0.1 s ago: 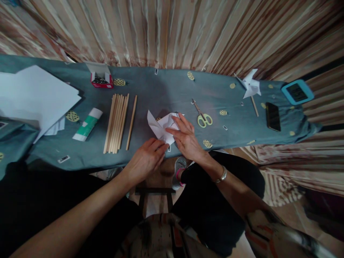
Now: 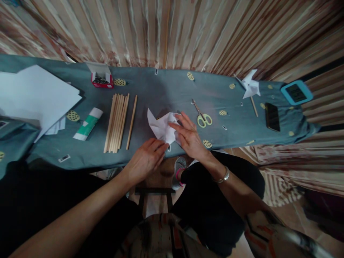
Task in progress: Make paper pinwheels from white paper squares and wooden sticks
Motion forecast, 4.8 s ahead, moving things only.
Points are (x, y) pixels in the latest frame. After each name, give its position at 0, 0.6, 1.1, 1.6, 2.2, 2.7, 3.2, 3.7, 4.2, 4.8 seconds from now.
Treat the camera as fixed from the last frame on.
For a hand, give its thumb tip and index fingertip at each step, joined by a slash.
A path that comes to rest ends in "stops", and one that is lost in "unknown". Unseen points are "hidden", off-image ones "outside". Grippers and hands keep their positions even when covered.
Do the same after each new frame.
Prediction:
white paper pinwheel head: (165, 129) (166, 130) (162, 130) (159, 124) (140, 118) (136, 116) (130, 111) outside outside outside
left hand: (164, 153)/(168, 147) (154, 144)/(156, 142) (149, 137)/(148, 134) (143, 125)/(147, 124) (142, 123)/(134, 112) (135, 119)/(130, 114) (128, 114)/(122, 111) (7, 40)/outside outside unknown
right hand: (180, 134)/(167, 125) (176, 129)/(176, 116) (171, 129)/(176, 113) (173, 119)/(177, 103) (153, 113)/(160, 94) (150, 117)/(156, 94) (159, 106)/(164, 84) (159, 103)/(159, 95) (134, 114)/(134, 116) (102, 83)/(99, 82)

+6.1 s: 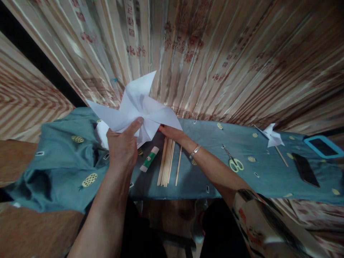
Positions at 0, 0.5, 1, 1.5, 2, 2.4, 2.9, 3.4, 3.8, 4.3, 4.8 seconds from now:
white paper pinwheel head: (139, 113) (142, 115) (196, 147) (201, 156) (201, 159) stops
small metal thumbtack: hidden hidden (226, 157) (209, 165) (204, 164) (203, 165) (203, 165) (202, 166) stops
left hand: (146, 114)/(134, 106) (149, 119)/(137, 115) (194, 150)/(189, 150) (201, 161)/(199, 158) (204, 165)/(201, 161) (203, 166)/(201, 163) (202, 166)/(200, 163) (201, 167)/(198, 166) (202, 167)/(198, 165) (199, 165)/(195, 163) (201, 165)/(196, 160)

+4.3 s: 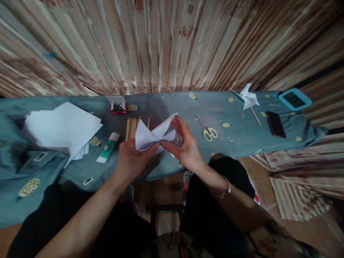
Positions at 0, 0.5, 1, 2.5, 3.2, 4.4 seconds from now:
right hand: (160, 144)/(173, 116) (160, 144)/(169, 120) (160, 143)/(168, 120) (159, 145)/(166, 123) (161, 146)/(167, 124) (159, 145)/(164, 128)

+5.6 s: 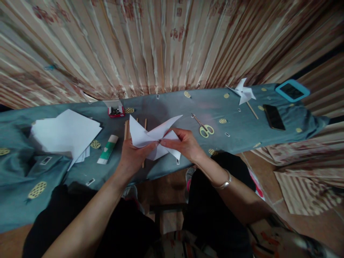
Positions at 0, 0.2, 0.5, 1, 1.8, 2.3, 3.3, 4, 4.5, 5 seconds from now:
white paper pinwheel head: (157, 140) (157, 141) (157, 141) (174, 141) (177, 150) (178, 150) (179, 150) (178, 151) (177, 149) (176, 152)
wooden stick: (145, 143) (145, 143) (145, 143) (145, 143) (152, 151) (151, 150) (151, 151) (149, 152) (148, 154) (147, 155)
left hand: (159, 144)/(155, 140) (159, 146)/(155, 143) (159, 148)/(157, 143) (141, 142)/(145, 132) (163, 146)/(164, 144) (162, 147)/(163, 146) (162, 148)/(163, 147) (159, 148)/(162, 147) stops
right hand: (161, 144)/(162, 139) (159, 146)/(161, 142) (160, 145)/(162, 142) (177, 142)/(173, 142) (185, 148)/(177, 145) (186, 146)/(179, 142) (185, 146)/(178, 142) (186, 146)/(178, 141) (184, 146)/(178, 138) (182, 148)/(176, 142)

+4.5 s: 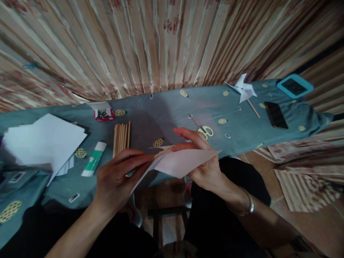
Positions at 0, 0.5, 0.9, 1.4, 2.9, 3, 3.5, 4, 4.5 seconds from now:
white paper pinwheel head: (171, 160) (170, 164) (170, 164) (170, 164) (170, 162) (171, 161) (171, 162) (168, 165) (168, 166)
wooden stick: (136, 167) (135, 169) (135, 170) (134, 170) (130, 172) (130, 172) (128, 174) (124, 175) (125, 176)
left hand: (148, 161)/(154, 160) (148, 160)/(153, 160) (148, 160)/(154, 160) (148, 162)/(154, 160) (147, 165)/(151, 162) (148, 166)/(152, 162) (146, 169)/(151, 164) stops
right hand: (179, 156)/(171, 148) (177, 159)/(169, 153) (177, 159)/(169, 152) (178, 160)/(169, 155) (177, 157)/(169, 152) (178, 156)/(170, 153) (178, 157)/(171, 153) (174, 163)/(165, 146) (174, 163)/(164, 148)

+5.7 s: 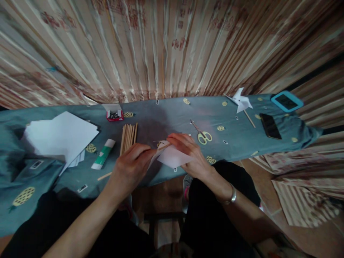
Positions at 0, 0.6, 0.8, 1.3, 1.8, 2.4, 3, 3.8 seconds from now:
white paper pinwheel head: (169, 154) (170, 152) (168, 153) (161, 151) (160, 153) (159, 158) (159, 162) (155, 138)
wooden stick: (134, 161) (135, 153) (131, 149) (122, 155) (116, 158) (107, 160) (103, 164) (105, 149)
left hand: (153, 156)/(157, 153) (164, 164)/(162, 143) (162, 159)/(160, 143) (153, 152)/(156, 145) (148, 152)/(153, 147) (145, 153)/(151, 149) (146, 157)/(152, 151) (143, 142)/(143, 137)
right hand: (176, 152)/(165, 141) (178, 148)/(165, 140) (175, 149)/(162, 141) (166, 149)/(158, 141) (165, 151)/(157, 143) (163, 154)/(153, 144) (162, 157)/(152, 148) (162, 146)/(172, 115)

